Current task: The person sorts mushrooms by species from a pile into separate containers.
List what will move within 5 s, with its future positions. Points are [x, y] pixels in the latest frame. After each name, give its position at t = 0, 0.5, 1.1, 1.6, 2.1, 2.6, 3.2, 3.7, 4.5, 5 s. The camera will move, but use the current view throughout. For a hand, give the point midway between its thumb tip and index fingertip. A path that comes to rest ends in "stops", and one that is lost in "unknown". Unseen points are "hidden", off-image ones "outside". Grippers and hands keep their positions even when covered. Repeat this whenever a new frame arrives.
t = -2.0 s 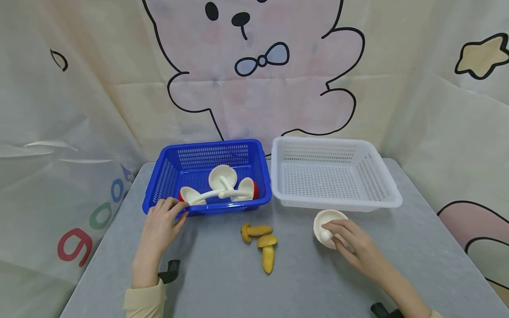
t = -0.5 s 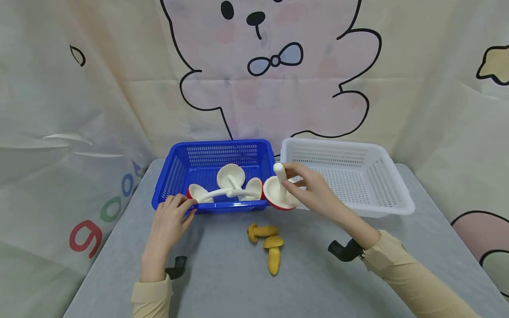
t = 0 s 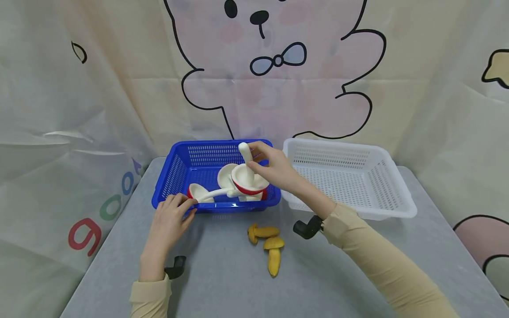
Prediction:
red-capped mushroom with white stem: [249, 173] [222, 170] [213, 176] [209, 180] stops
left hand: [198, 210] [198, 209] [199, 209] [199, 210] [199, 209] [198, 209] [201, 210] [213, 211] [251, 231] [270, 235]
right hand: [248, 157] [219, 154] [211, 160] [217, 161] [227, 161] [239, 163] [269, 178] [294, 195] [337, 208] [353, 209]

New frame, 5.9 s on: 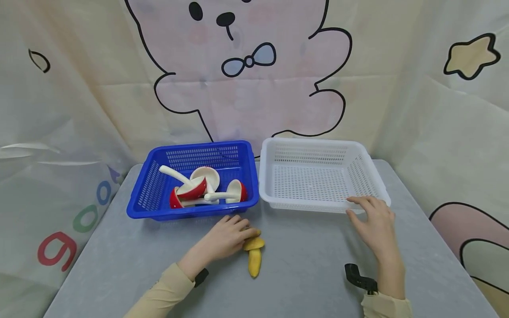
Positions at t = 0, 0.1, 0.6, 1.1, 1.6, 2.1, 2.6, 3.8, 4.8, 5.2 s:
small yellow mushroom: [250, 233] [250, 233] [250, 233] [250, 233] [252, 229] [264, 222] [280, 212] [305, 185] [307, 185] [301, 186]
left hand: [256, 240] [256, 240] [255, 239] [255, 239] [255, 237] [268, 235] [279, 224] [303, 190] [307, 186] [302, 181]

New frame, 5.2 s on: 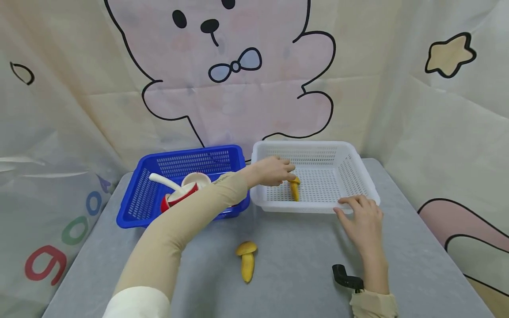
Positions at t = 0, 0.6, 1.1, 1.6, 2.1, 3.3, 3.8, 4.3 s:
left hand: [293, 183] [294, 185] [287, 199] [285, 224] [274, 250] [258, 280] stops

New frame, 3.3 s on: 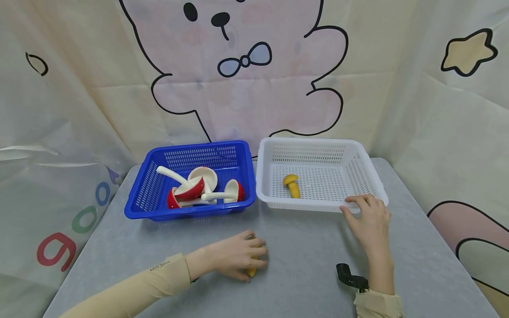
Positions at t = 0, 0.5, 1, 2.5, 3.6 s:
yellow mushroom with thick stem: [252, 261] [253, 258] [253, 256] [275, 213] [293, 175]
left hand: [262, 276] [260, 277] [258, 276] [286, 237] [298, 194]

